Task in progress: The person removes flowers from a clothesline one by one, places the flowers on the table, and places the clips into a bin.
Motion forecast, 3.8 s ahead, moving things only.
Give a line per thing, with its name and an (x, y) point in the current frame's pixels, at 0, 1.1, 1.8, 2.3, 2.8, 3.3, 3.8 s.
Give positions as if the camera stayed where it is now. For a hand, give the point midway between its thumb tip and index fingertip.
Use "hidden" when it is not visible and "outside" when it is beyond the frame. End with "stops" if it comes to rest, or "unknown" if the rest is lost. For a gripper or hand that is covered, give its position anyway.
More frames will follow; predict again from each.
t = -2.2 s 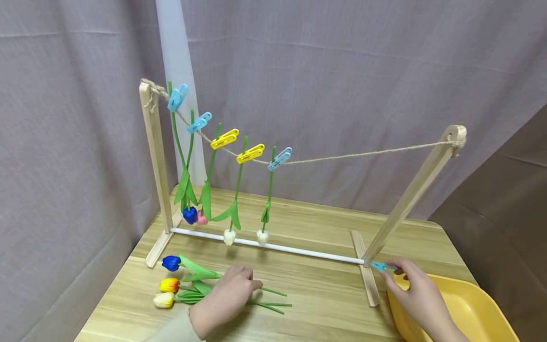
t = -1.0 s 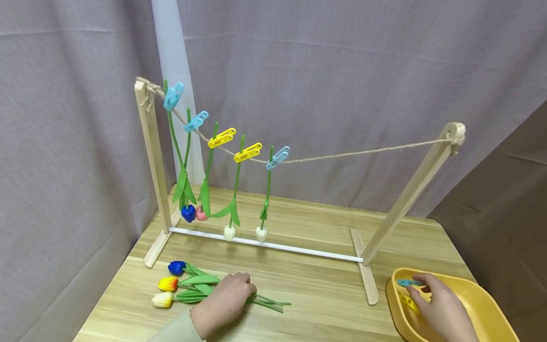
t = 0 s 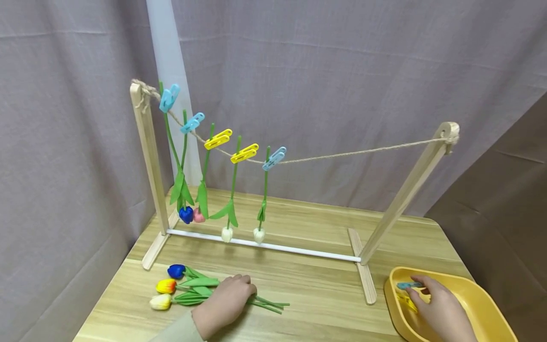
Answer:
blue tulip: (203, 279) (219, 292) stops
light blue clothespin: (409, 285) (401, 294) (401, 294) hidden hidden hidden hidden
left hand: (260, 294) (269, 282) (272, 239) (277, 210) (280, 194) (283, 190) (278, 188)
right hand: (416, 282) (404, 268) (355, 225) (321, 189) (291, 161) (285, 154) (286, 162)

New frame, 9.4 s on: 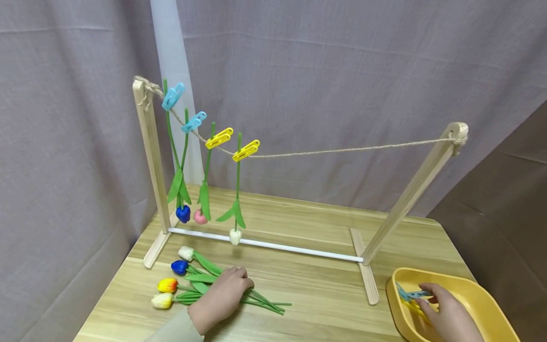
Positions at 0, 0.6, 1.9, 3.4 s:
white tulip: (214, 270) (220, 263) (228, 270) (228, 270)
left hand: (256, 287) (257, 286) (258, 250) (252, 182)
right hand: (425, 291) (427, 290) (357, 236) (259, 153)

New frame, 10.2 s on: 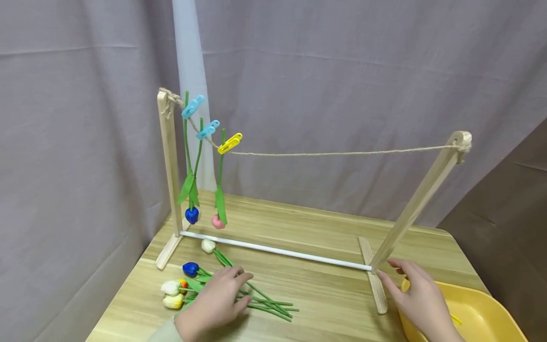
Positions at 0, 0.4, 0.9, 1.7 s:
left hand: (262, 285) (249, 261) (237, 220) (233, 174)
right hand: (390, 267) (361, 250) (328, 229) (271, 178)

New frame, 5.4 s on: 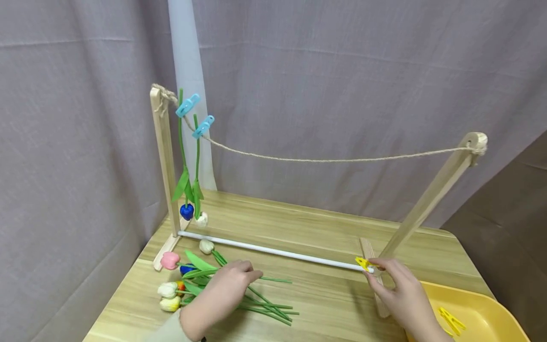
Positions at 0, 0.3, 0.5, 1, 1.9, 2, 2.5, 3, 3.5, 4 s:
pink tulip: (218, 271) (219, 277) (218, 277) (218, 278) (220, 269) (220, 270) (206, 269) stops
yellow clothespin: (365, 264) (394, 282) (408, 288) (435, 300) (435, 320) (435, 320) (435, 320) (435, 320) (435, 320) hidden
left hand: (264, 275) (263, 290) (262, 290) (259, 291) (264, 287) (265, 286) (266, 282) (260, 279) (253, 260) (230, 195)
right hand: (375, 268) (402, 286) (416, 290) (444, 296) (447, 297) (445, 296) (422, 285) (402, 276) (362, 259) (298, 210)

